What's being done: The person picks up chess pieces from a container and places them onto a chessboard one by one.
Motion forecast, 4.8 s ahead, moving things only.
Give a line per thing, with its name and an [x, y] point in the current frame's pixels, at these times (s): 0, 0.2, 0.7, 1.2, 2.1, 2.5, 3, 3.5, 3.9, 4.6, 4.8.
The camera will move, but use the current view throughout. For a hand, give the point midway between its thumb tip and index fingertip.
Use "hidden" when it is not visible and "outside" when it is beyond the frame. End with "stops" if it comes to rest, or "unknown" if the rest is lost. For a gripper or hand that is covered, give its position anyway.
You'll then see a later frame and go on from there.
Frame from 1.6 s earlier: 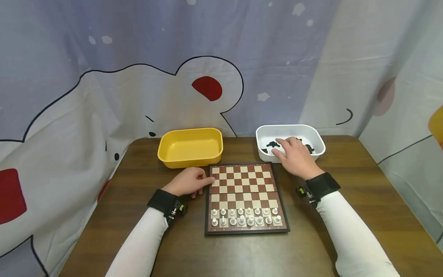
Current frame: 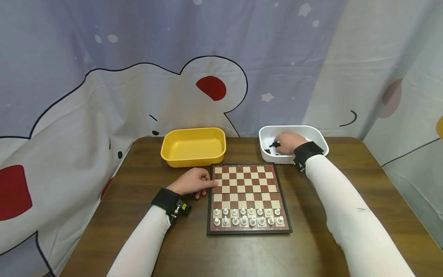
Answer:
black chess pawn: [277, 144] [277, 145] [276, 146] [277, 146] [278, 144] [277, 141] [271, 137] [257, 141] [241, 153] [222, 170] [220, 172]
right hand: [272, 146] [273, 147] [274, 148] [278, 149] [276, 147] [272, 142] [267, 138] [254, 142] [237, 153] [219, 174] [217, 174]

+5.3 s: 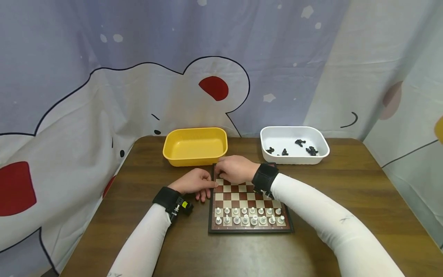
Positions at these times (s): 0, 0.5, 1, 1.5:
right hand: [217, 174] [216, 176] [219, 173] [235, 157]

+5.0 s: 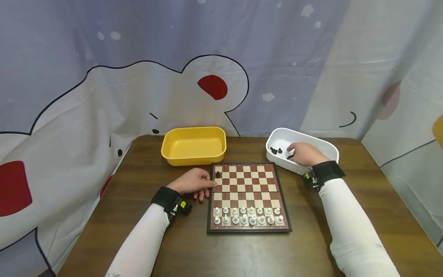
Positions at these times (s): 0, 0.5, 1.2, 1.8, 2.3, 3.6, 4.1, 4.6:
black chess pawn: [290, 156] [289, 156] [290, 158] [291, 158] [291, 149] [232, 167] [226, 171] [225, 174]
right hand: [286, 154] [285, 158] [287, 159] [286, 160] [284, 152] [228, 170] [224, 174] [223, 176]

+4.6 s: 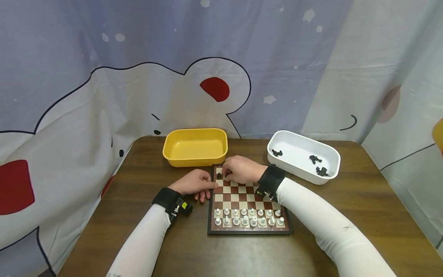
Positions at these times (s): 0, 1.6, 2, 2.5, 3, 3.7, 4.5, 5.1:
right hand: [223, 177] [242, 159] [256, 151] [276, 143] [288, 143] [291, 146] [278, 154] [277, 157]

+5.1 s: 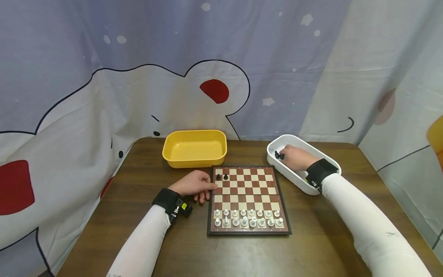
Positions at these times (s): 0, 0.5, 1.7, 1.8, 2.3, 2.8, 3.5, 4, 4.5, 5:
black chess pawn: [281, 156] [282, 159] [281, 157] [281, 157] [281, 151] [268, 153] [244, 167] [234, 175] stops
right hand: [277, 158] [276, 161] [278, 159] [278, 158] [276, 152] [263, 154] [240, 168] [231, 174] stops

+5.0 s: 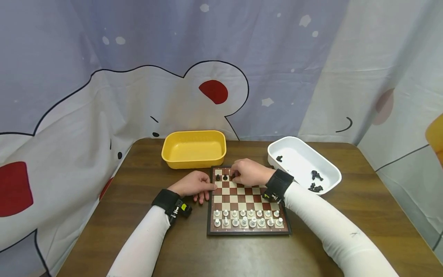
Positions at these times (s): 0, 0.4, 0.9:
right hand: [230, 177] [231, 178] [238, 172]

